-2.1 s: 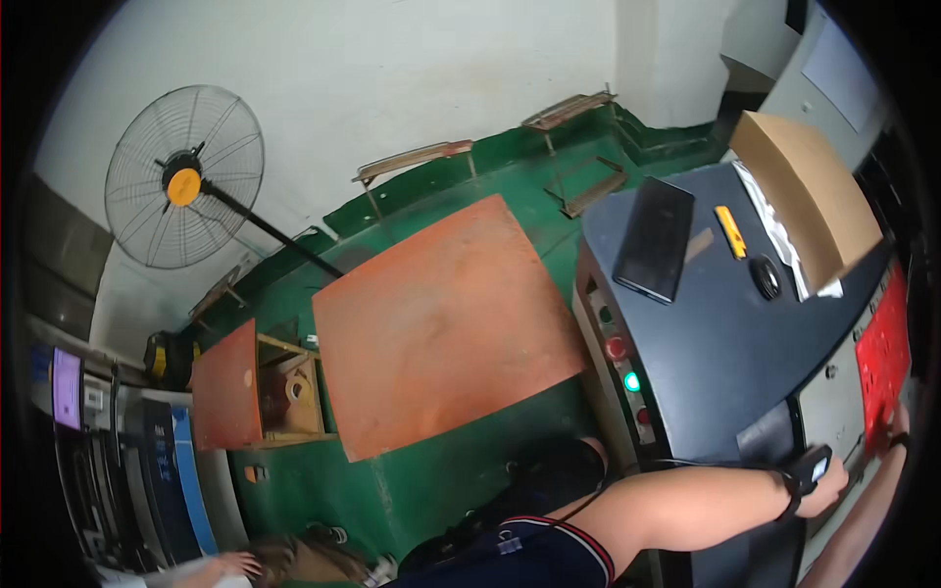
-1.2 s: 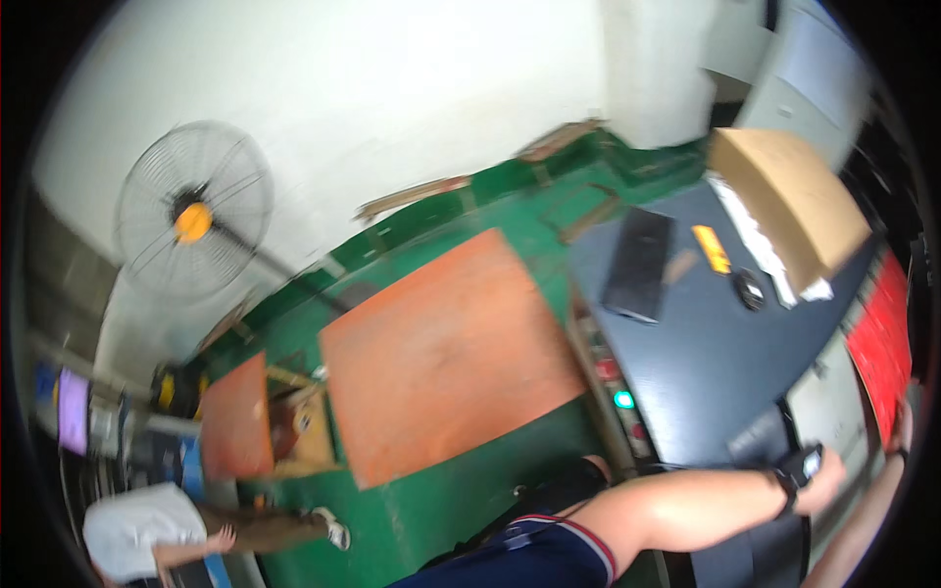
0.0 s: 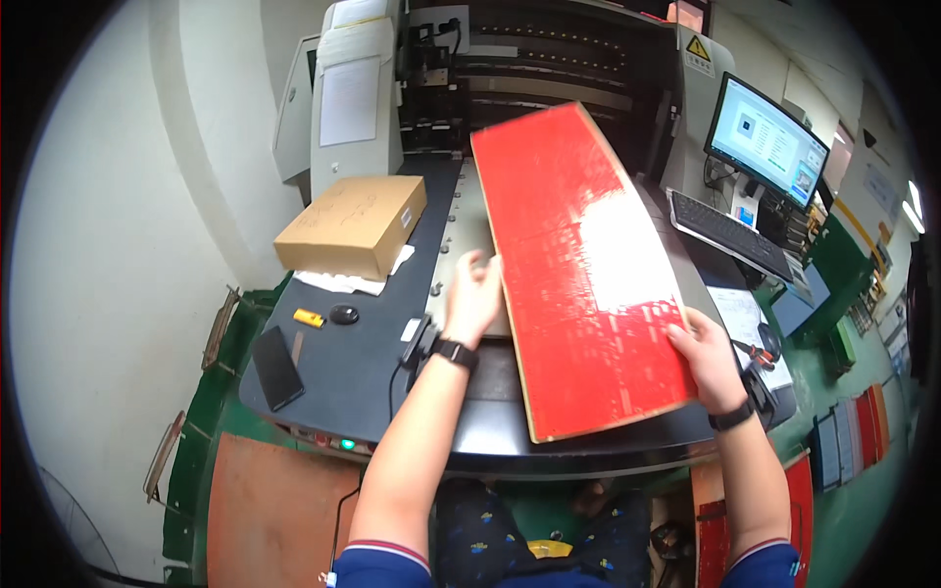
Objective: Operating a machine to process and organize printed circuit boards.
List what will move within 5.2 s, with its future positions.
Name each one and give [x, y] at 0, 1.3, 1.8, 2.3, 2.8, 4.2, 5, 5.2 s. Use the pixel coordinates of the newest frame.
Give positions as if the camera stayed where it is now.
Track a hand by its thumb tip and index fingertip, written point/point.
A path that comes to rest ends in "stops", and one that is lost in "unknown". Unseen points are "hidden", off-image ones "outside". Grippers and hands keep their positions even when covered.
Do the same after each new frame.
red printed circuit board panel: [581, 265] [511, 214] [511, 214] hidden hidden hidden hidden hidden
left hand: [493, 259]/[488, 262] [489, 307]/[478, 318] [644, 435]/[623, 433] [664, 544]/[659, 534] [653, 543]/[652, 542] [629, 558]/[626, 554] [679, 535]/[679, 537] [679, 541]/[678, 541]
right hand: [669, 328]/[660, 313] [595, 378]/[589, 352] unknown

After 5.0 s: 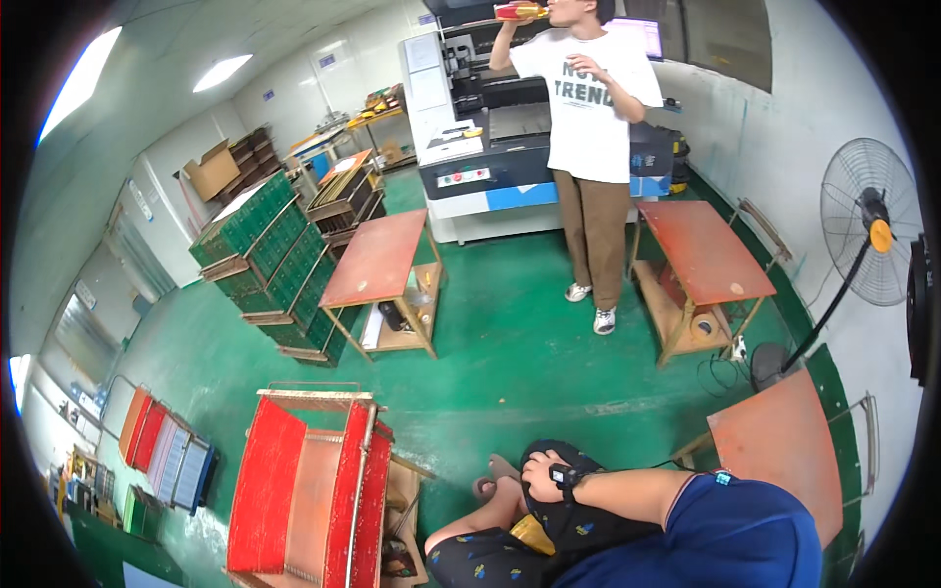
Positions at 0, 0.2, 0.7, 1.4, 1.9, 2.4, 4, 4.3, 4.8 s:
right hand: [530, 488]/[526, 481] [534, 488]/[529, 481] [541, 485]/[536, 479] [541, 491]/[535, 483] [610, 522]/[604, 515] [616, 577]/[609, 571] outside/[652, 587] outside outside

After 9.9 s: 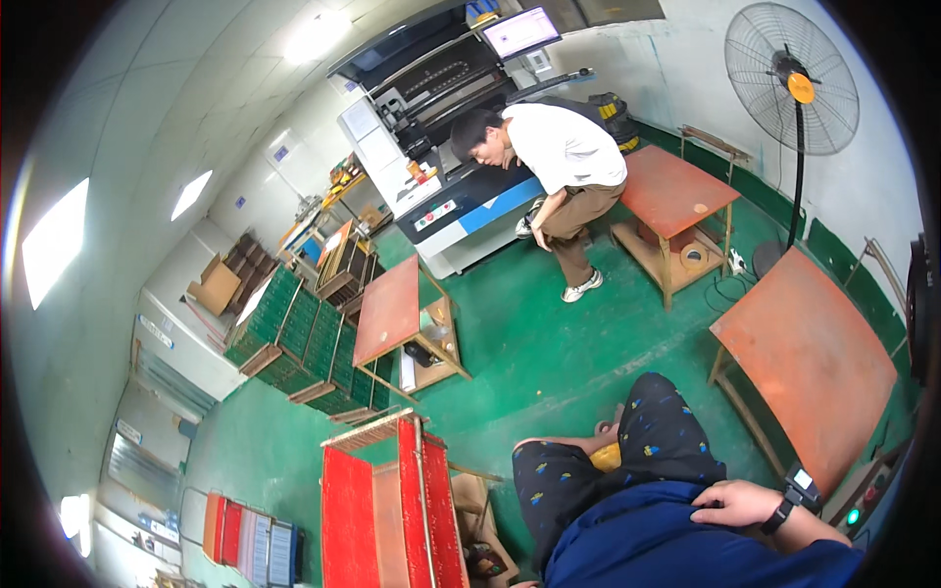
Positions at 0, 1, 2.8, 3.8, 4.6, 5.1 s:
right hand: [695, 522]/[695, 510] [695, 520]/[695, 507] [693, 523]/[693, 511] [559, 497]/[552, 492] [583, 468]/[581, 467] [772, 441]/[777, 441]

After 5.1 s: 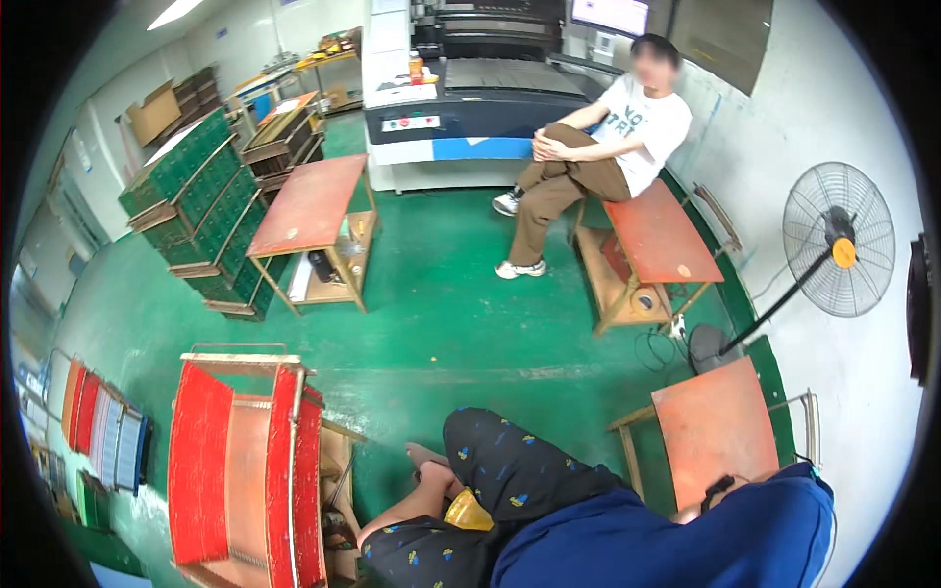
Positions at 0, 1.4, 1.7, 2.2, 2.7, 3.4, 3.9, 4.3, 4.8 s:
red printed circuit board panel: hidden hidden hidden hidden hidden hidden [506, 425] [648, 462] [556, 513]
right hand: [657, 514]/[661, 515] outside unknown

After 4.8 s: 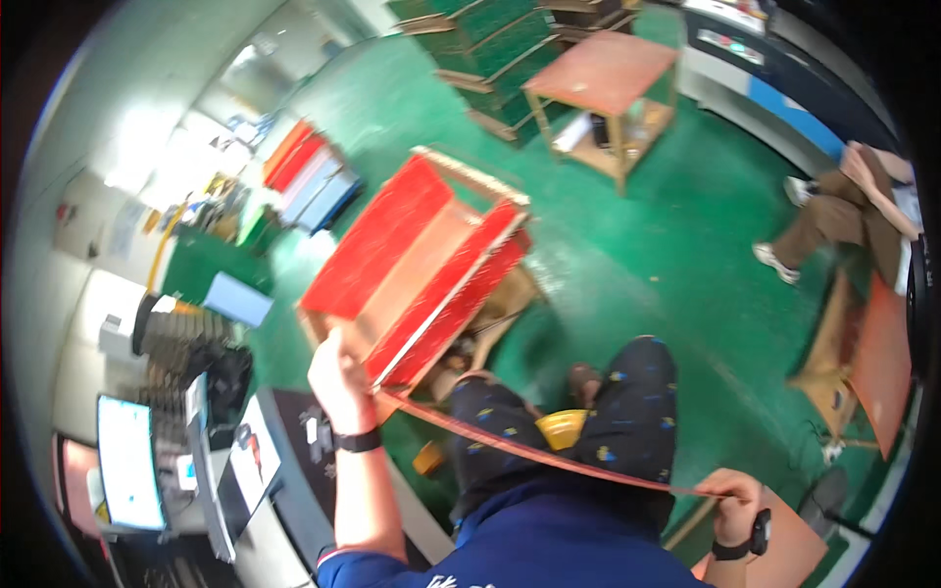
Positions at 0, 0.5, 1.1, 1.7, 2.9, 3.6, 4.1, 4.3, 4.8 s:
red printed circuit board panel: [537, 456] [558, 440] [583, 442] [617, 437] [571, 420] [576, 373] [576, 367] [573, 366] [568, 372]
left hand: [314, 346]/[329, 361] [299, 385]/[314, 399] [356, 352]/[362, 370] [364, 355]/[377, 362] [351, 384]/[358, 371] [597, 462]/[622, 363] [390, 382]/[359, 321] [373, 366]/[350, 311] [487, 419]/[497, 405]
right hand: [720, 502]/[707, 492] [740, 416]/[715, 438] [736, 435]/[716, 458] [747, 428]/[728, 446] [731, 397]/[719, 415] [744, 416]/[731, 425] [746, 397]/[733, 409] [745, 393]/[732, 407] [739, 395]/[727, 406]

